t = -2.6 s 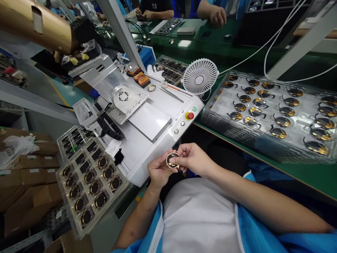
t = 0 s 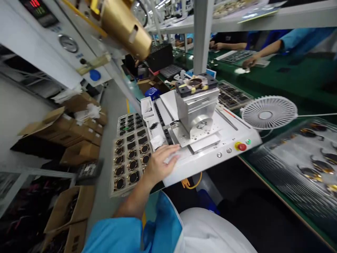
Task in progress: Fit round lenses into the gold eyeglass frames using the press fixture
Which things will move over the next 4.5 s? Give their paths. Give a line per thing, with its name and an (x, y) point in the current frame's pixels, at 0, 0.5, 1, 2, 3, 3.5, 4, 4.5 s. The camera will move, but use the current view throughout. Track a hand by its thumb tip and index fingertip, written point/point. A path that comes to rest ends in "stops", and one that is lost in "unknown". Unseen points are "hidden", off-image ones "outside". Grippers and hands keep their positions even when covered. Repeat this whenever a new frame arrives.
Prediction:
gold ring frame: (195, 82) (195, 82) (195, 82) (260, 87) (226, 177) (218, 178) (216, 183) (215, 181)
gold ring frame: (120, 143) (119, 144) (149, 136) (197, 83) (186, 81) hidden hidden hidden
black round lens with ribbon cable: (318, 130) (318, 130) (318, 130) (318, 130) (318, 130) (318, 128) (282, 136) (222, 161)
left hand: (178, 155)/(182, 148) (124, 141)/(123, 141) (145, 143)/(147, 142) (208, 98)/(201, 89) (222, 184)/(219, 168) (223, 185)/(219, 172) (218, 187)/(215, 173) (217, 186)/(217, 165)

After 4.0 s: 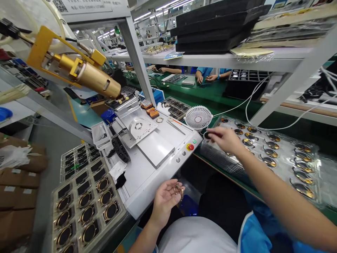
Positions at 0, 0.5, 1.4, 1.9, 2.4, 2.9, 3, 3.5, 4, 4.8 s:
gold ring frame: (179, 191) (176, 190) (187, 198) (181, 196) (175, 185) (175, 188) (175, 189) (176, 189) (174, 188) (163, 181)
black round lens with ribbon cable: (207, 135) (174, 170) (179, 167) (182, 172) (176, 184) (176, 186) (177, 187) (179, 186) (177, 185) (163, 181)
left hand: (180, 195)/(177, 182) (177, 195)/(177, 173) (192, 207)/(182, 176) (183, 202)/(186, 183) (176, 196)/(171, 177) (179, 200)/(170, 181) (179, 200)/(170, 181) (179, 201)/(170, 181) (177, 199)/(168, 181) (167, 187)/(161, 173)
right hand: (208, 134)/(205, 134) (181, 164)/(184, 167) (178, 169)/(176, 169) (180, 173)/(181, 173) (175, 184)/(181, 186) (173, 190)/(181, 183) (173, 190)/(180, 183) (174, 189)/(181, 181) (169, 190)/(177, 183) (168, 148)/(177, 148)

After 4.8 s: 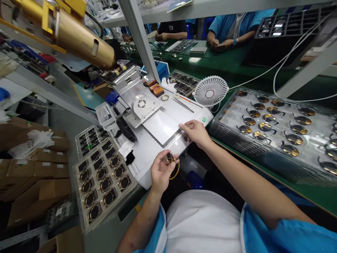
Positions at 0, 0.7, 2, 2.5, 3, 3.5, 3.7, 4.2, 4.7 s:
gold ring frame: hidden hidden (134, 81) (134, 81) (134, 81) (124, 71) (136, 47) (204, 133) (204, 136)
gold ring frame: (84, 176) (84, 176) (84, 176) (84, 180) (106, 156) (101, 108) (128, 83) (136, 79) (131, 80)
left hand: (174, 164)/(167, 151) (181, 165)/(168, 148) (183, 166)/(182, 157) (90, 181)/(88, 174) (103, 167)/(105, 165) (101, 120)/(106, 121) (124, 87)/(130, 93) (150, 95)/(140, 85) (169, 159)/(169, 153)
right hand: (174, 126)/(184, 127) (176, 158)/(181, 162) unknown

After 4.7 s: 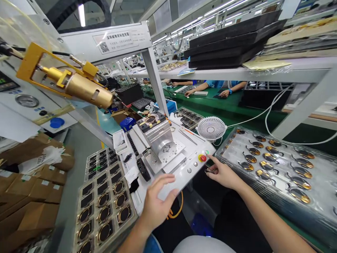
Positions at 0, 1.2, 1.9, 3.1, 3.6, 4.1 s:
gold ring frame: (210, 169) (181, 202) (199, 210) (191, 225) (177, 213) (189, 217)
black round lens with ribbon cable: (240, 131) (242, 130) (200, 182) (194, 185) (183, 177) (193, 178)
left hand: (174, 190)/(175, 183) (182, 206)/(178, 194) (204, 231)/(199, 187) (187, 246)/(192, 191) (173, 231)/(180, 182) (188, 248)/(187, 182)
right hand: (207, 174)/(205, 158) (239, 127)/(241, 131) (200, 181)/(196, 176) (193, 185)/(192, 180) (208, 180)/(208, 165) (201, 181)/(199, 169)

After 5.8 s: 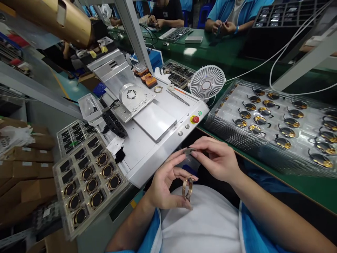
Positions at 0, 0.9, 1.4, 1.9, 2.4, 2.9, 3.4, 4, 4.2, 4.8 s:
gold ring frame: (187, 189) (188, 191) (188, 199) (186, 198) (184, 201) (182, 201) (184, 198) (186, 193) (183, 190) (167, 176)
black round lens with ribbon cable: (189, 151) (190, 159) (194, 168) (193, 169) (192, 159) (192, 156) (190, 157) (188, 154) (188, 156) (170, 150)
left hand: (193, 223)/(184, 156) (195, 222)/(189, 163) (191, 235)/(193, 170) (191, 230)/(191, 172) (185, 238)/(185, 165) (181, 239)/(183, 165) (185, 231)/(185, 161) (188, 226)/(181, 156) (184, 219)/(181, 155) (164, 191)/(168, 150)
right hand: (193, 153)/(189, 150) (189, 157)/(193, 160) (198, 162)/(199, 165) (195, 167)/(186, 157) (190, 159)/(191, 153) (192, 156)/(197, 155) (188, 159)/(183, 151) (193, 155)/(184, 147) (193, 156)/(183, 151) (171, 120)/(179, 122)

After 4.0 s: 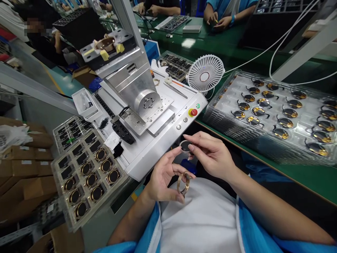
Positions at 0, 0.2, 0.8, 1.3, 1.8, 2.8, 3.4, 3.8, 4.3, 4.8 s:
gold ring frame: (183, 183) (180, 180) (165, 168) (180, 164) (181, 167) (172, 156) (172, 158) (172, 158) (173, 156) (158, 152)
black round lens with ribbon cable: (185, 145) (185, 148) (167, 142) (172, 139) (179, 140) (174, 155) (173, 157) (172, 157) (173, 156) (158, 151)
left hand: (185, 214)/(178, 148) (182, 207)/(178, 147) (162, 182)/(165, 143) (187, 174)/(175, 145) (191, 183)/(178, 152) (176, 167)/(167, 148) (180, 169)/(166, 151) (177, 168)/(165, 150) (178, 165)/(167, 150) (164, 157)/(151, 141)
right hand: (191, 147)/(181, 138) (190, 148)/(180, 143) (168, 112)/(176, 115) (170, 140)/(172, 146) (178, 138)/(179, 142) (171, 159)/(180, 154) (171, 159)/(178, 152) (168, 158)/(178, 151) (165, 155)/(178, 156) (168, 108)/(178, 113)

